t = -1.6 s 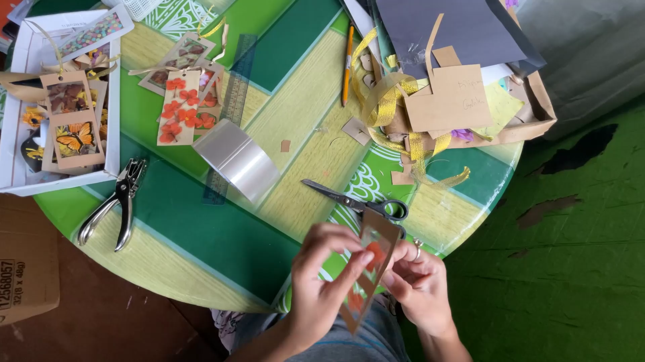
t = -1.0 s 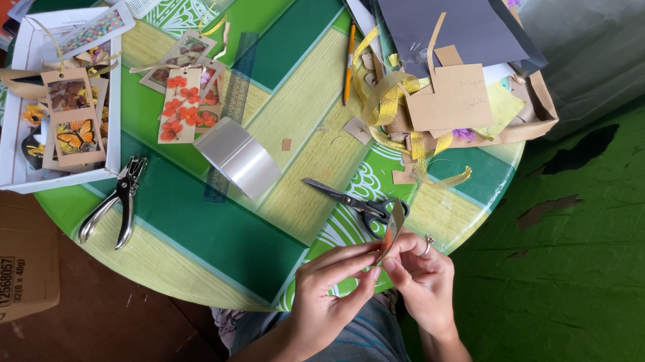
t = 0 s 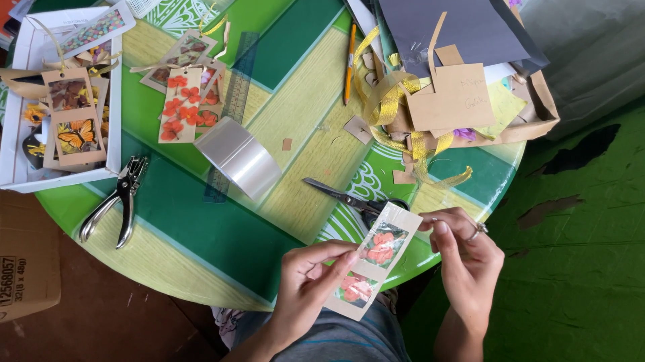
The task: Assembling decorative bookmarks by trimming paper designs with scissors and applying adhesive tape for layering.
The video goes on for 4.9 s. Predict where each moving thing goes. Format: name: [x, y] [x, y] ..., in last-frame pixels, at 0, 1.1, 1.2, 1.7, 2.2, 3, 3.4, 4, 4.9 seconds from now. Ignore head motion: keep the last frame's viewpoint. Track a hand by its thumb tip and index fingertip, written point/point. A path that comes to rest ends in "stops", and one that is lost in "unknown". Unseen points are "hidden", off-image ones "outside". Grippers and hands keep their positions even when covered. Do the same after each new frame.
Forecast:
brown bookmark with two orange flower windows: [372, 263] [342, 234] [346, 227] [359, 246] [364, 236] [377, 215] [375, 218] [341, 237] [316, 258]
left hand: [355, 257]/[366, 251] [319, 232]/[330, 230] [330, 238]/[334, 223] [351, 253]/[356, 252] [350, 239]/[366, 245] [359, 263]/[373, 274] [362, 268]/[372, 274] [325, 255]/[335, 251] [348, 257]/[349, 257]
right hand: [438, 225]/[425, 228] [460, 242]/[454, 262] [449, 248]/[438, 263] [419, 258]/[413, 263] [396, 283]/[391, 279] [398, 267]/[390, 260] [386, 268]/[381, 259] [374, 279]/[371, 276] [403, 231]/[413, 199]

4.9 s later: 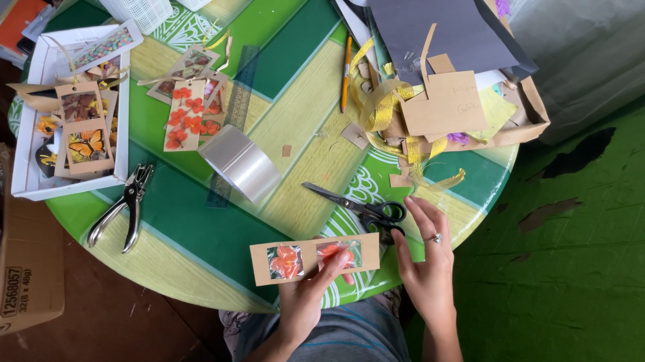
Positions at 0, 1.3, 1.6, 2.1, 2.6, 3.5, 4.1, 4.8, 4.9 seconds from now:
brown bookmark with two orange flower windows: [313, 258] [315, 279] [316, 277] [317, 267] [317, 262] [291, 248] [289, 247] [309, 232] [320, 229]
black-handled scissors: [359, 208] [359, 208] [359, 208] [359, 208] [359, 208] [369, 205] [421, 299] [380, 275] [360, 273]
left hand: [344, 257]/[345, 257] [349, 265]/[358, 265] [350, 268]/[357, 264] [346, 251]/[348, 248] [347, 248]/[344, 241] [316, 235]/[310, 232] [320, 230]/[308, 217] [320, 218]/[329, 223] [327, 215]/[344, 214]
right hand: [398, 232]/[406, 201] [367, 276]/[376, 252] [367, 272]/[374, 257] [363, 264]/[369, 254] [361, 259]/[369, 248] [396, 227]/[397, 210] [400, 298]/[411, 238] [401, 296]/[425, 275] [379, 292]/[397, 269]

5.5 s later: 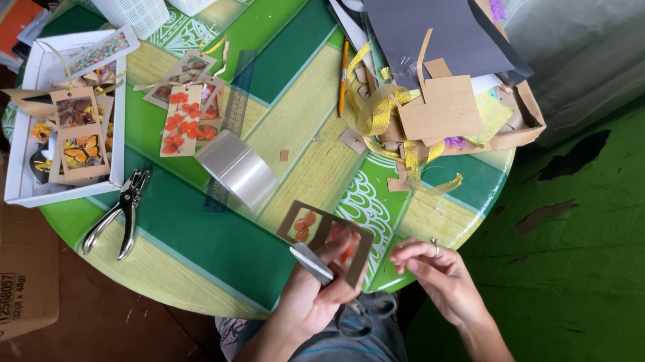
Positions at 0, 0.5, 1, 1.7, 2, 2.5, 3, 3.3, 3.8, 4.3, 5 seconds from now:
brown bookmark with two orange flower windows: [324, 237] [362, 260] [320, 231] [320, 258] [323, 244] [323, 246] [320, 242] [318, 240] [321, 238] stops
black-handled scissors: [336, 287] [351, 305] [380, 289] [398, 271] [398, 271] [399, 271] [399, 267] [397, 267] [400, 264] [401, 266] [404, 270]
left hand: [347, 239]/[358, 254] [386, 273]/[390, 282] [352, 224]/[349, 228] [357, 246]/[367, 242] [349, 249]/[359, 247] [351, 249]/[352, 243] [354, 244]/[356, 234] [351, 240]/[355, 230] [353, 239]/[358, 231] [352, 238]/[354, 228] [355, 242]/[361, 244]
right hand: [408, 264]/[397, 259] [385, 329]/[362, 261] [380, 333]/[380, 295] [391, 290]/[418, 261] [395, 289]/[420, 262] [407, 290]/[418, 262] [406, 288]/[416, 260] [402, 288]/[414, 260] [407, 288]/[415, 257] [402, 290]/[415, 258] [415, 292]/[417, 263]

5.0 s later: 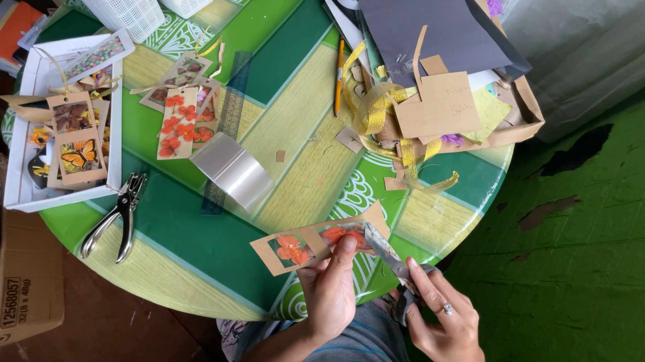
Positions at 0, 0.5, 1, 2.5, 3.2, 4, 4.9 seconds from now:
brown bookmark with two orange flower windows: [319, 242] [324, 244] [329, 244] [336, 248] [337, 247] [335, 246] [340, 241]
black-handled scissors: [400, 269] [400, 267] [404, 265] [408, 267] [409, 265] [407, 262] [440, 236]
left hand: [350, 242]/[355, 244] [356, 246]/[354, 238] [360, 245]/[366, 239] [369, 248]/[374, 252] [369, 247]/[379, 252] [366, 246]/[374, 245] [366, 244]/[378, 244]
right hand: [411, 291]/[413, 263] [410, 290]/[418, 258] [411, 284]/[421, 257] [411, 292]/[421, 259] [411, 290]/[422, 259] [415, 290]/[419, 252] [427, 270]/[452, 234]

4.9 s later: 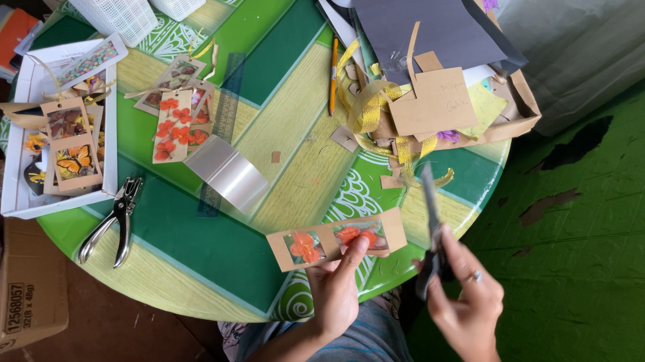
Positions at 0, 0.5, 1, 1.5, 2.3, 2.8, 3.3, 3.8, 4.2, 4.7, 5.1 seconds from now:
brown bookmark with two orange flower windows: [335, 240] [331, 243] [349, 245] [381, 207] [384, 212] [381, 209] [387, 201] [384, 220] [388, 216] [385, 209] [373, 231]
black-handled scissors: [434, 233] [385, 200] [372, 205] stops
left hand: [361, 242]/[373, 242] [362, 246]/[373, 245] [378, 257]/[382, 245] [369, 257]/[379, 244] [366, 258]/[369, 263] [363, 254]/[369, 258] [354, 251]/[365, 250] [364, 256]/[368, 259] [355, 248]/[361, 267] [340, 247]/[362, 256] [358, 247]/[357, 263]
right hand: [423, 267]/[448, 231] [409, 225]/[399, 200] [416, 211]/[399, 208] [405, 244]/[397, 236] [403, 258]/[396, 238] [371, 252]/[374, 254] [389, 243]/[381, 233] [384, 254]/[376, 249] [387, 253]/[380, 246] [388, 252]/[377, 247] [376, 253]/[376, 249]

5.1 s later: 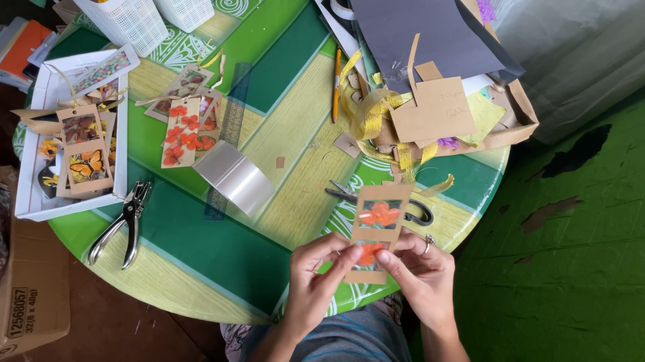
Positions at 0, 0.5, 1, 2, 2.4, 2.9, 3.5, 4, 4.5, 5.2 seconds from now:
brown bookmark with two orange flower windows: [376, 234] [357, 253] [370, 278] [367, 266] [367, 271] [365, 267] [361, 275] [374, 214] [367, 204] [346, 222]
left hand: [361, 249]/[360, 265] [334, 244]/[346, 233] [356, 245]/[368, 249] [359, 244]/[334, 274] [348, 241]/[338, 277] [351, 245]/[356, 268] [373, 258]/[363, 274] [360, 257]/[363, 229] [347, 245]/[352, 225] [296, 232]/[305, 216]
right hand: [379, 256]/[378, 252] [368, 270]/[372, 274] [386, 246]/[380, 243] [406, 230]/[390, 255] [374, 250]/[376, 231] [388, 233]/[374, 237] [358, 246]/[365, 242] [385, 184]/[393, 177] [403, 166]/[397, 186] [395, 209]/[392, 205]

